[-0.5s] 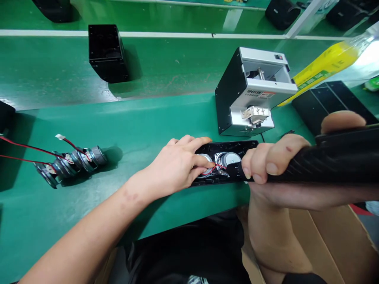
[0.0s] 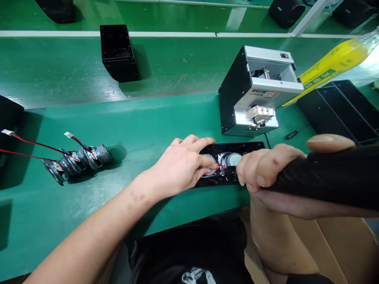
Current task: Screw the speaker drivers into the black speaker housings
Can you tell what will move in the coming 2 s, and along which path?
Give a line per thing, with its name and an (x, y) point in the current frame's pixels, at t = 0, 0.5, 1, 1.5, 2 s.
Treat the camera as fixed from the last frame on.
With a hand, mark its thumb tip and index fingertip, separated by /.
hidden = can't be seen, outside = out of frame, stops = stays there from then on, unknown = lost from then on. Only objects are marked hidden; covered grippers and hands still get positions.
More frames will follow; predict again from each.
black electric screwdriver: hidden (321, 188) (322, 186) outside outside
left hand: (208, 168)/(215, 170) (208, 169)/(215, 171) (207, 169)/(215, 172) (208, 168)/(213, 172) (190, 196)/(210, 163)

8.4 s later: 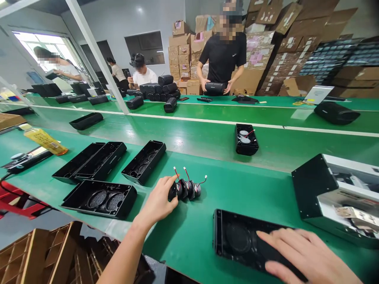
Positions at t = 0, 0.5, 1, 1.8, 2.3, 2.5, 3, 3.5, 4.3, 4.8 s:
round speaker driver with red wire: (176, 191) (169, 195) (164, 209) (162, 215) (163, 224) (170, 236) (174, 231) (189, 223) (214, 209) (215, 211)
round speaker driver with red wire: (185, 190) (185, 190) (185, 190) (167, 209) (163, 193) (164, 193) (169, 198) stops
round speaker driver with red wire: (195, 189) (197, 190) (201, 187) (177, 210) (171, 197) (173, 198) (208, 186) (273, 226) (266, 229) (265, 228)
left hand: (174, 196)/(179, 177) (171, 199)/(170, 186) (160, 217)/(159, 207) (167, 221)/(170, 196) (165, 217)/(159, 205) (168, 221)/(162, 223) (173, 237)/(175, 221) unknown

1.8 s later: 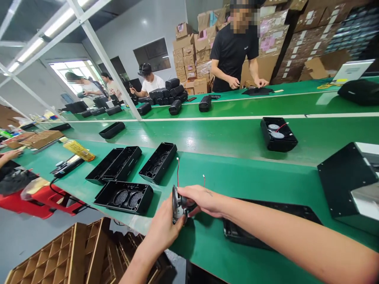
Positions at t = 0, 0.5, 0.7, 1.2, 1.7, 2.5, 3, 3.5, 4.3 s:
round speaker driver with red wire: (176, 210) (178, 219) (185, 230) (188, 225) (202, 218) (226, 204) (226, 206) (235, 209) (257, 221)
round speaker driver with red wire: (179, 204) (176, 190) (177, 190) (182, 194) stops
round speaker driver with red wire: (189, 205) (184, 194) (185, 195) (217, 181) (292, 222) (285, 226) (283, 224) stops
left hand: (181, 215)/(183, 193) (179, 212)/(173, 201) (182, 215)/(177, 217) (188, 230)/(189, 216) unknown
right hand: (174, 189)/(175, 203) (173, 183)/(176, 193) (174, 184)/(177, 193) (217, 185)/(214, 173) (303, 234)/(288, 209) (287, 235)/(281, 216) (288, 230)/(281, 215) (262, 224)/(258, 226) (297, 234)/(287, 225)

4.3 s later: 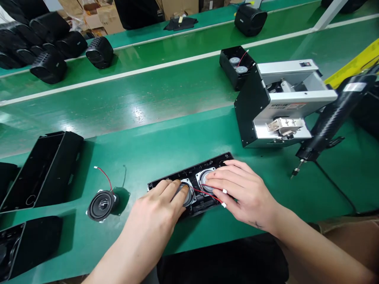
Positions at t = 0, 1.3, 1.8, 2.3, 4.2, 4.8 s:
black electric screwdriver: (333, 117) (333, 117) (333, 117) (345, 116) hidden (323, 80)
black speaker housing: (194, 189) (194, 189) (194, 189) (199, 188) (231, 182) (231, 182)
round speaker driver with red wire: (185, 193) (186, 191) (184, 195) (218, 180) stops
left hand: (178, 203)/(188, 190) (183, 200)/(188, 189) (162, 206)/(178, 191) (204, 205)/(211, 180) (223, 196)/(231, 176) (227, 197)/(230, 176)

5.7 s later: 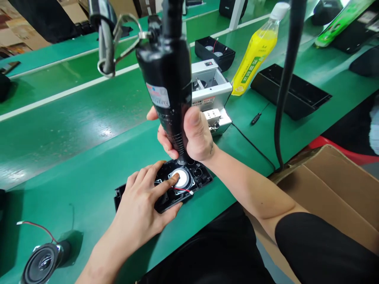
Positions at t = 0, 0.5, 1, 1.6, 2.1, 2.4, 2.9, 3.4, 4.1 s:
right hand: (195, 102)/(159, 124) (180, 117)/(140, 118) unknown

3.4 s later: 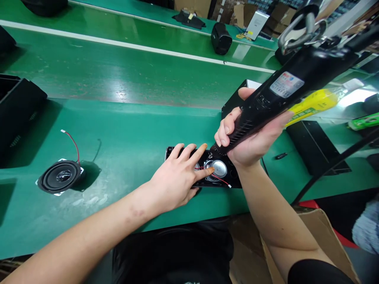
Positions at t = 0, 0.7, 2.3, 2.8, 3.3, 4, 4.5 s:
black electric screwdriver: (272, 99) (270, 104) hidden hidden outside (361, 93) (320, 97)
left hand: (199, 189)/(214, 169) (199, 188)/(214, 169) (188, 173)/(198, 161) (188, 171)/(198, 161) (191, 177)/(202, 157) (189, 188)/(198, 168) (189, 187)/(197, 167)
right hand: (311, 103)/(240, 93) (296, 118)/(228, 112) unknown

